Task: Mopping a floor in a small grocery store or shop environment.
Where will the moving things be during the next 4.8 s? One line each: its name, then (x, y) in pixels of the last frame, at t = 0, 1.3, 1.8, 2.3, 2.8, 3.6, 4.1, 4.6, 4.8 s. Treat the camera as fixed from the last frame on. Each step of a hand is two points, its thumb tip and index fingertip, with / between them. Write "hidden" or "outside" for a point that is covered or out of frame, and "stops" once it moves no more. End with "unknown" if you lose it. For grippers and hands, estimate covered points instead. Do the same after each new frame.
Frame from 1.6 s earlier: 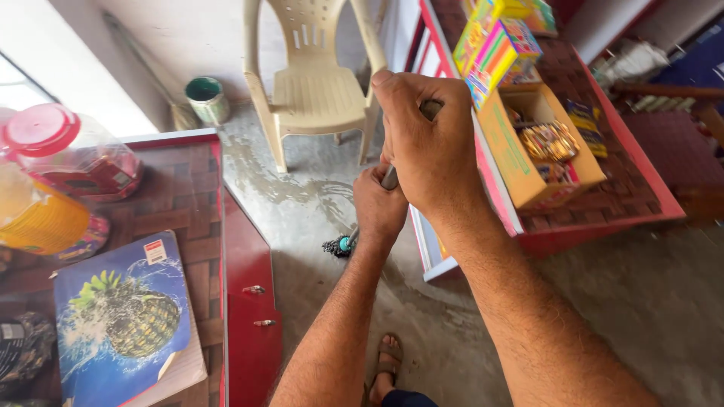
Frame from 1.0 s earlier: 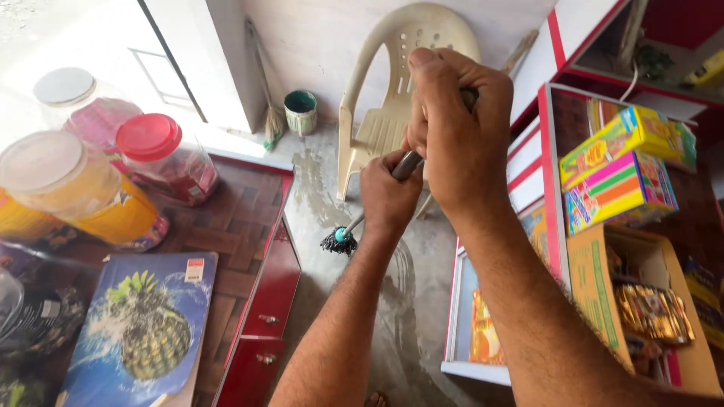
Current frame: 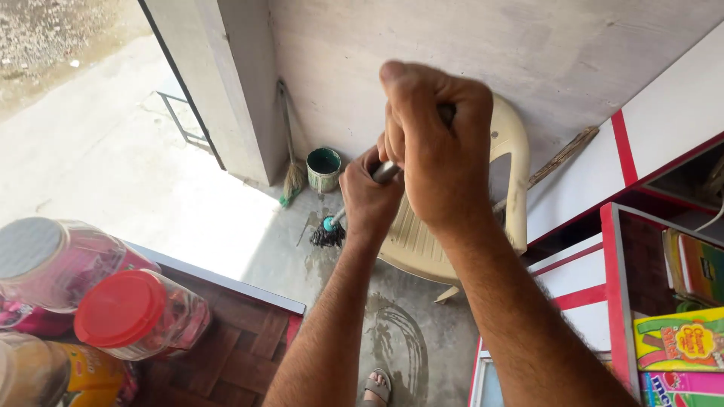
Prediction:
string mop with metal handle: (362, 194) (345, 46) (342, 60) outside (359, 64) (357, 38) (340, 33) outside outside
left hand: (406, 165)/(401, 154) (371, 59)/(367, 60) (357, 69)/(352, 72) (381, 11)/(378, 19) (374, 80)/(369, 84) (371, 52)/(370, 53) (356, 56)/(350, 63) (371, 14)/(368, 12) (367, 21)/(374, 16)
right hand: (396, 81)/(405, 150) outside (336, 7)/(346, 39) outside (362, 19)/(367, 36) outside/(370, 1) outside outside outside

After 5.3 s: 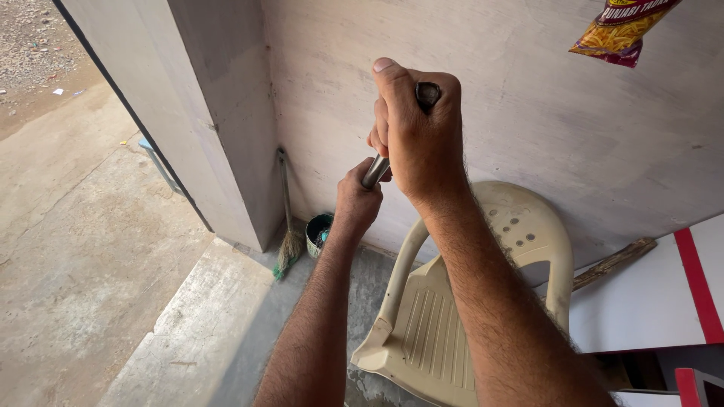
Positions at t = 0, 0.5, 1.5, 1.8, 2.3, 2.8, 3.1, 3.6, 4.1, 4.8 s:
string mop with metal handle: (371, 177) (366, 186) (359, 201) (359, 204) (358, 206) (358, 208) (358, 216) (354, 268) (302, 384) outside
left hand: (372, 182)/(387, 173) (368, 192)/(380, 181) (372, 201)/(372, 204) (367, 207)/(371, 211) (367, 212)/(372, 209) (367, 213)/(374, 208) (372, 214)/(372, 212) (373, 246)/(366, 243) (345, 315)/(342, 310) outside
right hand: (384, 60)/(395, 130) (365, 81)/(383, 147) (343, 121)/(368, 175) (340, 126)/(361, 180) (338, 130)/(357, 182) (338, 136)/(355, 185) (337, 151)/(345, 178) (332, 255)/(352, 300) outside outside

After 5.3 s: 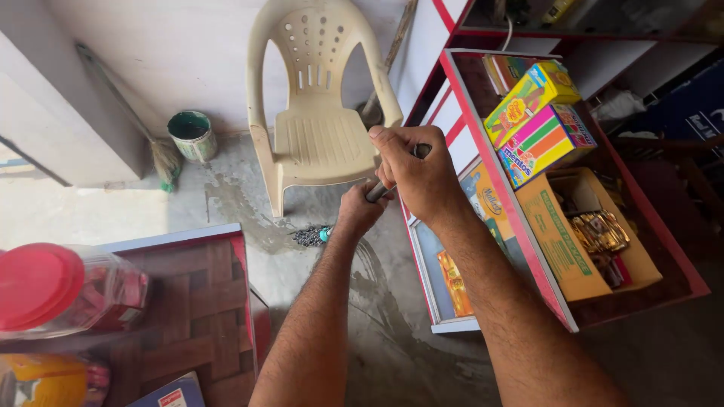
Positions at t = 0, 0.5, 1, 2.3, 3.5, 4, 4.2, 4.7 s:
string mop with metal handle: (371, 197) (410, 278) (395, 305) outside outside outside outside outside
left hand: (385, 199)/(388, 196) (427, 278)/(434, 275) (418, 309)/(425, 311) outside outside outside outside outside
right hand: (375, 130)/(393, 169) (420, 235)/(415, 266) (393, 259)/(387, 280) outside outside outside outside outside

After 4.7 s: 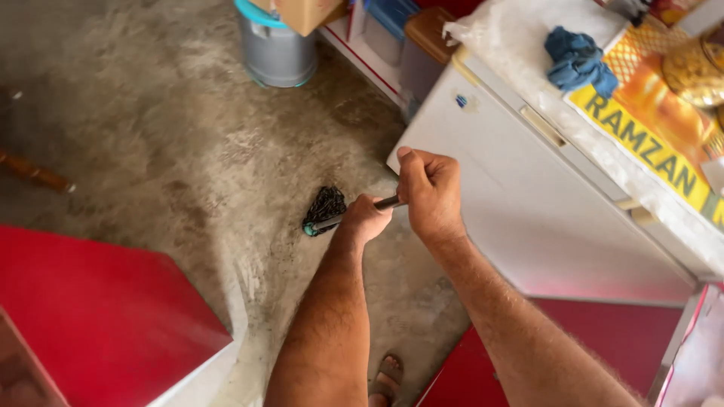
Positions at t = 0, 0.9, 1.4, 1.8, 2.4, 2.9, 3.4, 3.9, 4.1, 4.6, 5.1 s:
string mop with metal handle: (351, 216) (338, 200) (327, 193) (326, 184) (318, 184) (328, 188) (341, 195) (350, 177) (345, 166) (324, 145) (329, 160)
left hand: (392, 203)/(389, 211) (371, 195)/(359, 216) (366, 195)/(368, 191) (358, 197)/(361, 186) (359, 197)/(360, 184) (366, 207)/(362, 211) (372, 197)/(373, 192) (380, 192)/(380, 182) (367, 196)/(359, 204) (357, 170)/(363, 167) (363, 182)/(362, 185)
right hand: (406, 149)/(409, 191) (365, 137)/(361, 178) (339, 144)/(338, 186) (327, 139)/(327, 176) (333, 141)/(327, 181) (354, 147)/(350, 186) (361, 159)/(356, 197) (371, 135)/(366, 174) (383, 113)/(374, 152) (345, 88)/(339, 126) (352, 113)/(342, 147)

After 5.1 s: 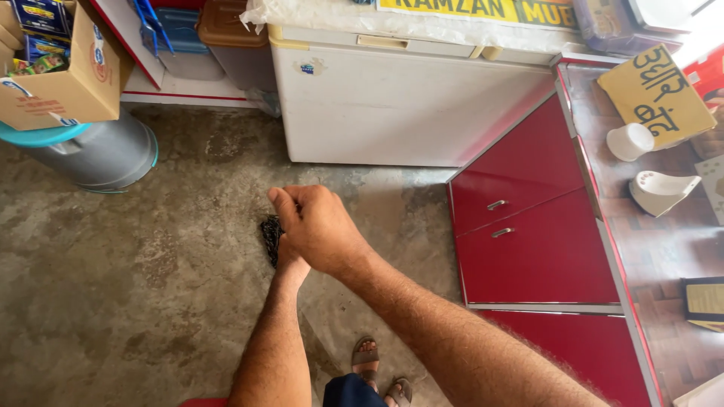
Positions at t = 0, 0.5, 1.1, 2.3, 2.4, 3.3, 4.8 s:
string mop with metal handle: (277, 234) (282, 226) (365, 159) (363, 146) (389, 140) (403, 145) (379, 173)
left hand: (317, 218)/(315, 218) (325, 215)/(323, 223) (388, 169)/(382, 175) (378, 155)/(375, 161) (406, 154)/(403, 159) (412, 163)/(402, 166) (404, 182)/(400, 193)
right hand: (273, 193)/(292, 230) (287, 172)/(302, 210) (397, 138)/(387, 162) (423, 141)/(415, 167) (442, 134)/(437, 166) (473, 121)/(468, 154) (481, 145)/(484, 173)

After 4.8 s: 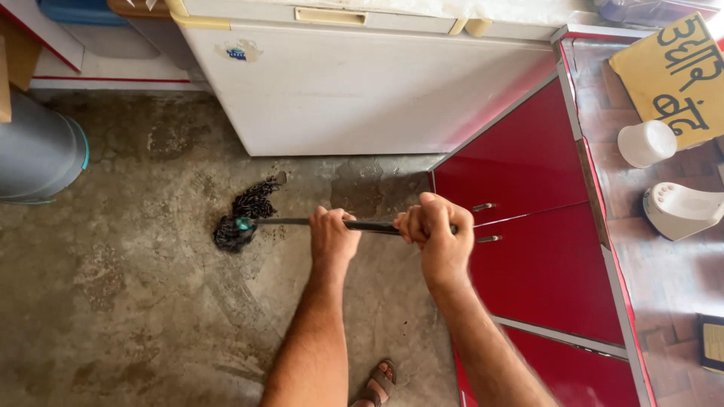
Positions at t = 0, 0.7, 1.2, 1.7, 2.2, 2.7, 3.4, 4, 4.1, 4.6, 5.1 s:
string mop with metal handle: (311, 223) (434, 220) (311, 246) (450, 237) (396, 239) (368, 238) (426, 236) (426, 241) (424, 241) (417, 244) (410, 245)
left hand: (353, 218)/(350, 230) (453, 213)/(440, 230) (345, 235)/(343, 248) (467, 235)/(465, 242) (427, 231)/(420, 238) (391, 225)/(386, 236) (493, 217)/(479, 213) (525, 209)/(511, 194) (523, 209)/(509, 201) (508, 204)/(497, 193) (504, 203)/(494, 196)
right hand: (428, 194)/(435, 232) (499, 189)/(498, 229) (411, 202)/(416, 239) (479, 220)/(481, 257) (551, 192)/(541, 229) (476, 195)/(477, 231) (542, 157)/(529, 189) (468, 164)/(473, 182) (471, 162)/(474, 181) (459, 159)/(458, 180) (459, 160)/(461, 181)

